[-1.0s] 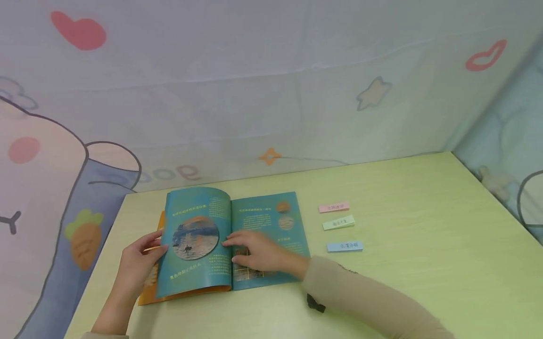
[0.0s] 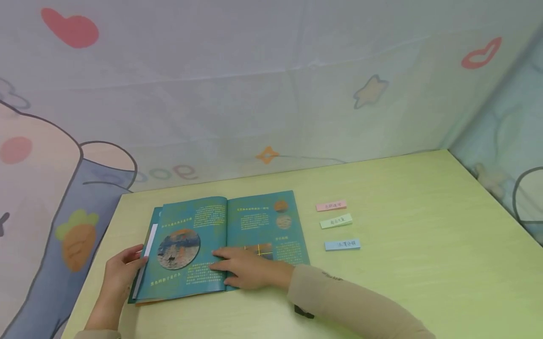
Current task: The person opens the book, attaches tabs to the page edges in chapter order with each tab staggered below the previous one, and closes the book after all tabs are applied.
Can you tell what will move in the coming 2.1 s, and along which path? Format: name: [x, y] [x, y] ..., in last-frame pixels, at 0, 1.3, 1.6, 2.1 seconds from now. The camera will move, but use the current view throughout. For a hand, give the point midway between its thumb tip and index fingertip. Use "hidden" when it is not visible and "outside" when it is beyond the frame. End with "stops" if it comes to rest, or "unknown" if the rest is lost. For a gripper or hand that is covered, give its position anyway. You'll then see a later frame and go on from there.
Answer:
left hand: [151, 248] [218, 242] stops
right hand: [218, 268] [225, 264] [241, 246] [268, 210]

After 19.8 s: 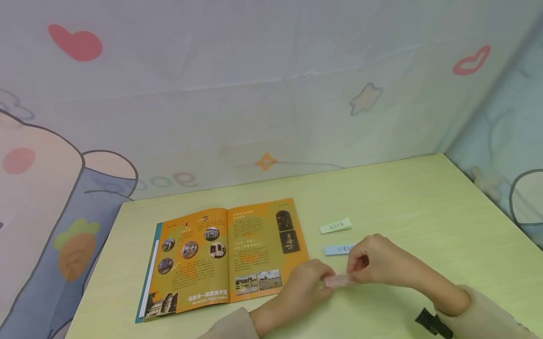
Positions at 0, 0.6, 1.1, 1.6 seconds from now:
pink sticky tab pad: [338, 282] [339, 301] stops
single pink sticky tab: [339, 280] [337, 258] [329, 237] [321, 210]
left hand: [328, 276] [321, 297] [320, 296] [293, 240]
right hand: [344, 272] [344, 248] [334, 228] [324, 203]

